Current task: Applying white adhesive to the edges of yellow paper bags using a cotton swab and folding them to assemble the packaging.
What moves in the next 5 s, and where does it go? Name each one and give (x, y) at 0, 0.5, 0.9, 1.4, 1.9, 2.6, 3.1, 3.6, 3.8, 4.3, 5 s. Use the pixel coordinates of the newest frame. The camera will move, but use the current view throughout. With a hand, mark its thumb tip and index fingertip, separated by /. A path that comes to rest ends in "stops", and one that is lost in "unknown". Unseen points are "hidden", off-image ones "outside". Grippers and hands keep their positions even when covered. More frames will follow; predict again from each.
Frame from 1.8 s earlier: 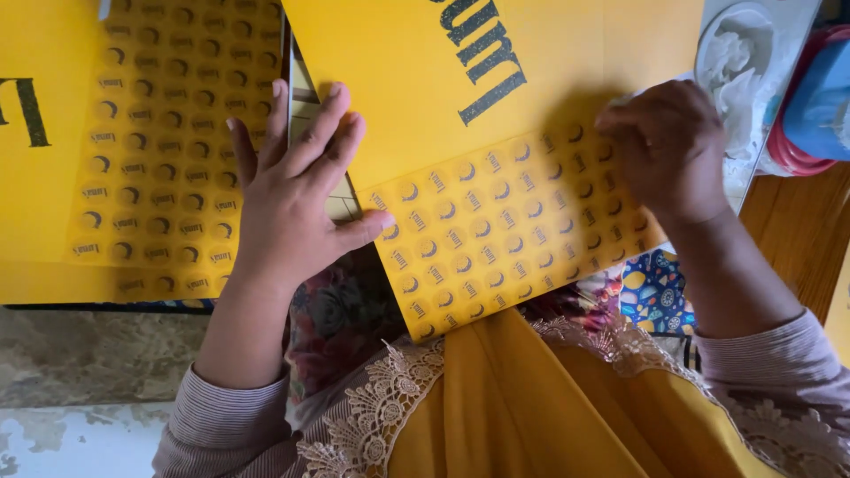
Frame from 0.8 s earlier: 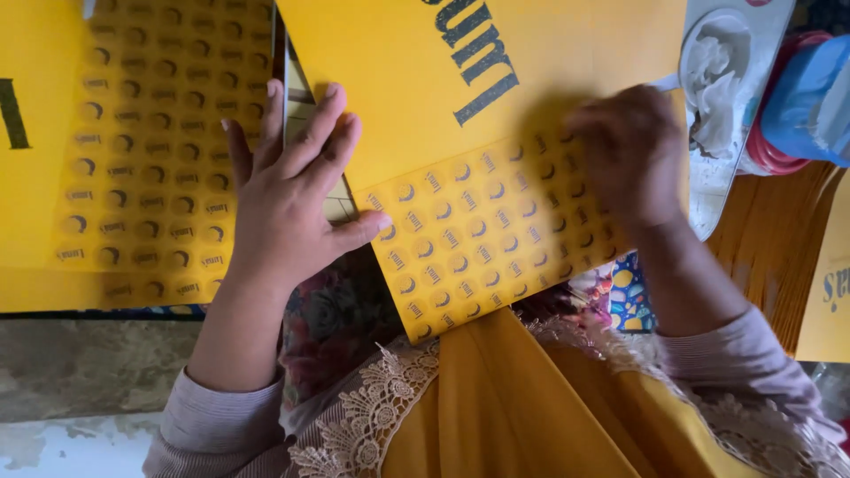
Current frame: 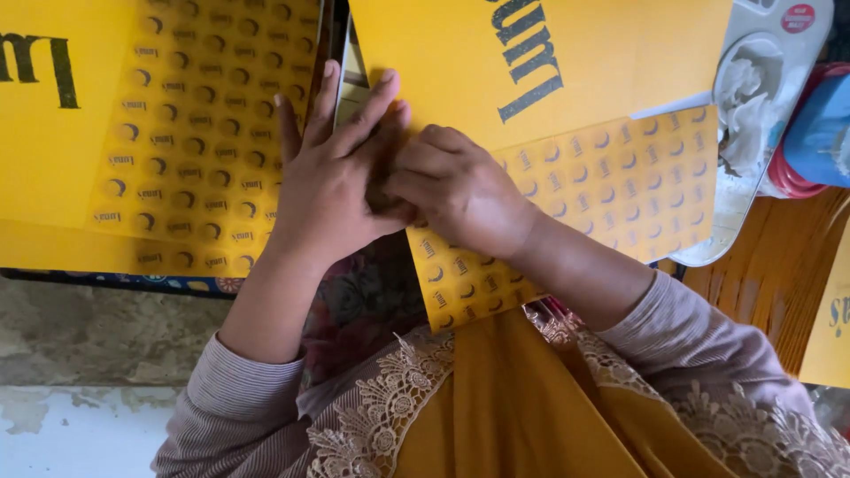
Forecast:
left hand: (419, 211)/(409, 108) (421, 210)/(402, 108) (429, 211)/(408, 108) (428, 212)/(410, 108) (432, 200)/(414, 101) (478, 208)/(474, 91) (469, 179)/(467, 92) (501, 93)/(516, 6) (503, 89)/(512, 10) stops
right hand: (406, 194)/(393, 185) (458, 197)/(444, 182) (627, 135)/(627, 136) (634, 120)/(633, 124) (629, 121)/(632, 131) (628, 125)/(631, 127) (470, 239)/(469, 230) (455, 265)/(455, 252) (455, 268)/(457, 251) (458, 264)/(462, 252) (475, 236)/(484, 232)

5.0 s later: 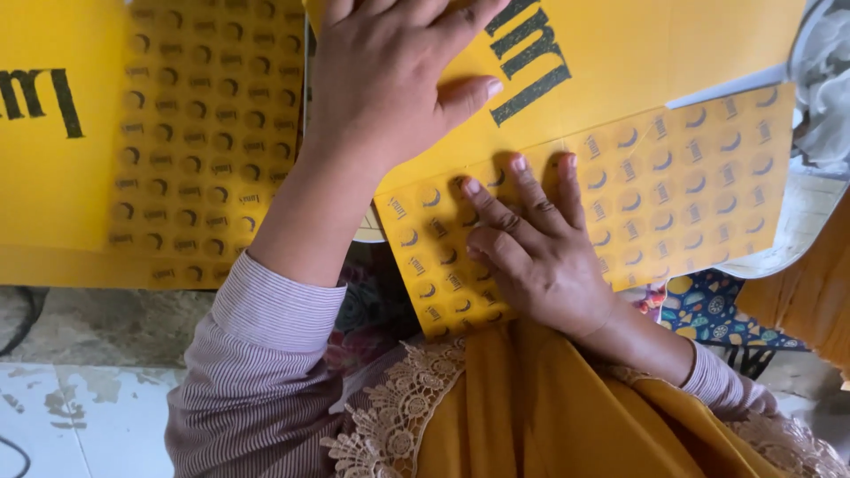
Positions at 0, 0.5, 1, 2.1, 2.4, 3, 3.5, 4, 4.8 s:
right hand: (472, 237)/(481, 233) (475, 233)/(482, 234) (476, 234)/(482, 235) (475, 240)/(479, 217) (504, 237)/(505, 229) (567, 201)/(574, 197) (569, 202)/(575, 200) (572, 202)/(577, 200) (587, 136)/(592, 123)

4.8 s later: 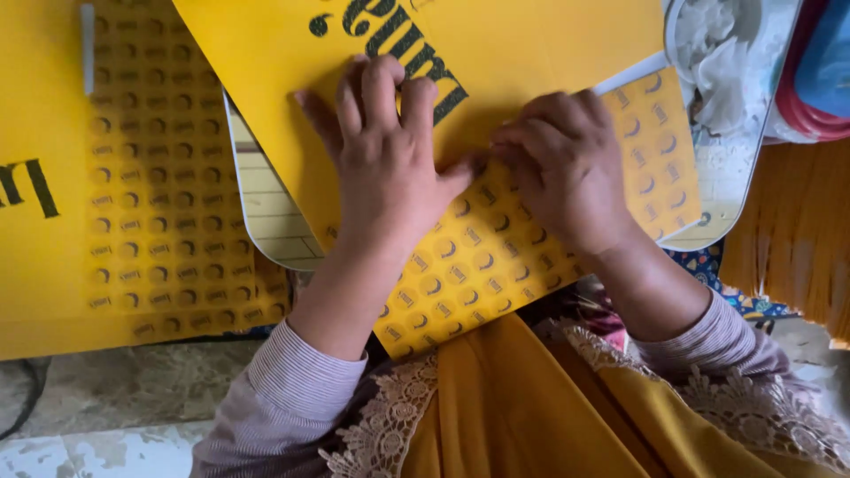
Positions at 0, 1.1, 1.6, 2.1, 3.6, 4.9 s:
yellow printed paper bag: (465, 133) (458, 117) (469, 122) (473, 125) (448, 138) (461, 139)
small white cotton wad: hidden (579, 145) (533, 116) (564, 102) (467, 230) hidden
left hand: (468, 152)/(427, 97) (474, 154)/(429, 99) (483, 163)/(441, 101) (500, 168)/(446, 101) (329, 232)/(264, 175) (285, 77)/(264, 89)
right hand: (505, 147)/(505, 135) (569, 170)/(564, 157) (536, 147)/(524, 138) (569, 122)/(558, 126) (452, 257)/(457, 244) (429, 246)/(431, 243)

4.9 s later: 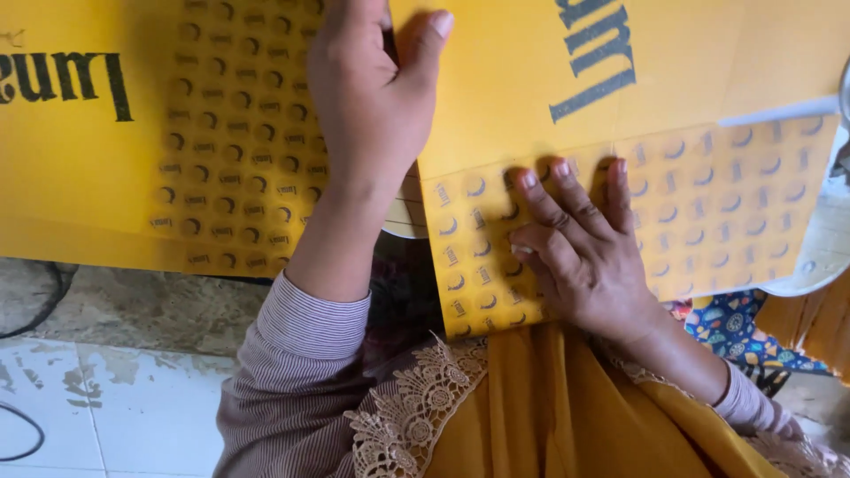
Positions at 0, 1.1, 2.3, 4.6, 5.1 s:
left hand: (435, 6)/(411, 17) (439, 5)/outside (438, 1)/outside unknown
right hand: (520, 234)/(527, 233) (465, 250)/(472, 252) (472, 240)/(483, 246) (585, 220)/(598, 211) (583, 222)/(599, 211)

